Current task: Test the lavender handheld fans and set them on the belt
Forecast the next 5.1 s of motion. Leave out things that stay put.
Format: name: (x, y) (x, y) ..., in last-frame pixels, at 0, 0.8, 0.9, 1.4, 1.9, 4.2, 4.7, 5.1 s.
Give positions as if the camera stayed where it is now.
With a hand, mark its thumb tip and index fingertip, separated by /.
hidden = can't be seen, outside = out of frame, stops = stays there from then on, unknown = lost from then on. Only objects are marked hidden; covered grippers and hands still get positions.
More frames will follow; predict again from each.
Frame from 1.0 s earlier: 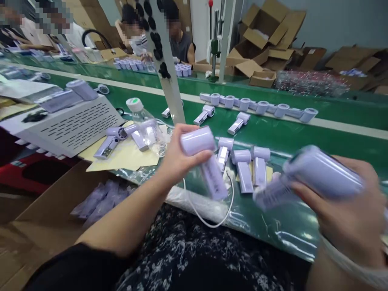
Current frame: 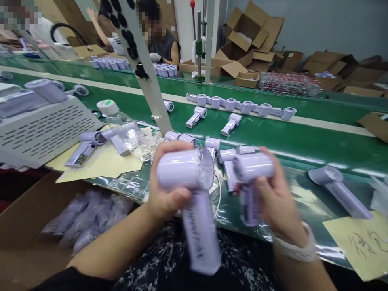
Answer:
lavender handheld fan: (193, 194) (366, 181) (373, 186) hidden hidden hidden hidden hidden
lavender handheld fan: (252, 179) (342, 176) (358, 182) hidden hidden hidden hidden hidden
lavender handheld fan: (212, 147) (188, 153) (171, 154) (170, 164) (164, 162) hidden (191, 166) (188, 166)
lavender handheld fan: (232, 124) (232, 124) (232, 124) (210, 115) (163, 155) (199, 154) (224, 170) (218, 169)
white charging cable: (218, 194) (218, 194) (218, 194) (218, 194) (190, 236) hidden (204, 214) (204, 214)
left hand: (194, 189)/(188, 148) (192, 164)/(187, 144) (184, 165)/(180, 154) (165, 156)/(184, 159) (138, 154)/(172, 157) unknown
right hand: (252, 183)/(252, 151) (322, 169)/(339, 163) (299, 155)/(305, 147) (215, 132)/(213, 133) (210, 175)/(210, 177) (200, 190)/(199, 167) (222, 185)/(218, 177) (217, 182)/(212, 178)

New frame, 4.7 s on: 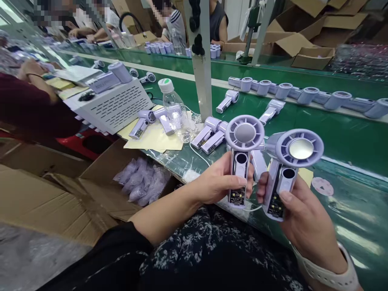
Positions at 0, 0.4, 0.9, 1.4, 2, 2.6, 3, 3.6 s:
lavender handheld fan: (242, 155) (238, 154) (235, 153) (236, 153) (236, 156) (261, 168) (247, 169) (260, 176)
lavender handheld fan: (287, 168) (277, 166) (284, 171) (281, 169) (282, 173) (319, 188) (298, 191) (303, 190)
left hand: (256, 183)/(248, 163) (249, 177)/(244, 168) (245, 168)/(239, 157) (248, 168)/(240, 162) (249, 169)/(240, 165) (255, 199)/(248, 169) (249, 171)/(254, 171) (256, 190)/(247, 170)
right hand: (278, 184)/(270, 174) (271, 179)/(261, 173) (278, 181)/(267, 175) (278, 180)/(265, 173) (277, 180)/(266, 176) (316, 190)/(302, 185) (306, 180)/(285, 186) (310, 183)/(299, 165)

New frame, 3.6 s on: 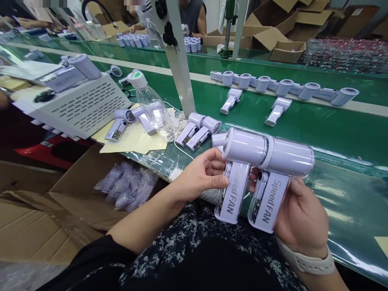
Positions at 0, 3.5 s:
lavender handheld fan: (279, 176) (288, 173)
left hand: (235, 182)/(229, 163) (148, 131)/(145, 133)
right hand: (285, 169)/(275, 154) (293, 172)/(297, 157)

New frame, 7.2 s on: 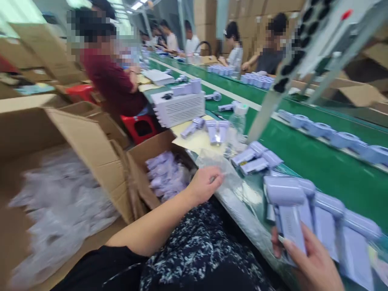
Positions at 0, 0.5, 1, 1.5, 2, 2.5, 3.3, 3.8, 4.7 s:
lavender handheld fan: hidden (267, 210) (247, 198) (245, 200) (265, 214) (254, 182) (251, 211) hidden hidden
lavender handheld fan: (358, 242) (358, 242) (358, 242) (358, 242) (358, 242) (358, 242) (358, 242) (361, 229) (352, 226)
clear plastic bag: (217, 166) (225, 175) (221, 176) (219, 172) (222, 175) (229, 202) (249, 208) hidden hidden
left hand: (224, 175)/(214, 182) (252, 195)/(249, 193) (240, 177)/(246, 162) (243, 181)/(263, 172) (252, 199)/(278, 199) (245, 182)/(253, 147) (221, 173)/(224, 138) (219, 165)/(224, 161) (349, 219)/(340, 220)

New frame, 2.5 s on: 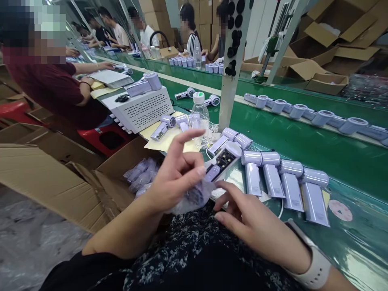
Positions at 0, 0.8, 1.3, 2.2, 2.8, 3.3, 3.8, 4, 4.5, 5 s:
lavender handheld fan: (213, 170) (214, 198) hidden hidden hidden hidden hidden hidden hidden hidden
lavender handheld fan: (292, 182) (292, 182) (292, 182) (281, 182) (231, 158) (228, 147) (242, 151) (235, 151) (242, 163) hidden
lavender handheld fan: (315, 192) (315, 192) (314, 181) (302, 182) (242, 160) (249, 143) (266, 144) (259, 142) (268, 149) (314, 185)
clear plastic bag: (191, 196) (212, 195) hidden hidden hidden hidden hidden hidden hidden hidden
white charging cable: (281, 210) (281, 210) (281, 210) (281, 210) (245, 230) (250, 233) (247, 237) (253, 235) (255, 234) (256, 227)
left hand: (206, 172)/(206, 135) (181, 169)/(176, 133) (190, 160)/(193, 155) (296, 178)/(295, 180) (233, 155)/(237, 166) (220, 142)/(238, 153) (230, 142)/(252, 158) (221, 141)/(245, 157) (225, 156)/(252, 169) unknown
right hand: (219, 211)/(213, 198) (242, 185)/(240, 199) (285, 190)/(302, 186) (283, 197)/(276, 184) (263, 180)/(266, 186) (267, 191)/(263, 193) (260, 188)/(253, 206) (252, 192)/(249, 207) (268, 189)/(261, 210) (295, 199)/(286, 187)

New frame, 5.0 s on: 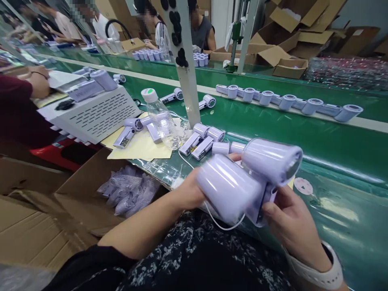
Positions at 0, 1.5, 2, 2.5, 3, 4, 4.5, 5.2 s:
lavender handheld fan: hidden (225, 167) (222, 167) (219, 165) (219, 168) (189, 175) (194, 172) (197, 167)
lavender handheld fan: (269, 174) (264, 180) (265, 178) (269, 178) (270, 177) (269, 175) (265, 170) (260, 163)
right hand: (253, 192)/(249, 179) (259, 187)/(251, 180) (265, 184)/(252, 178) (268, 186)/(255, 179) (266, 191)/(255, 180) (262, 192)/(256, 178) unknown

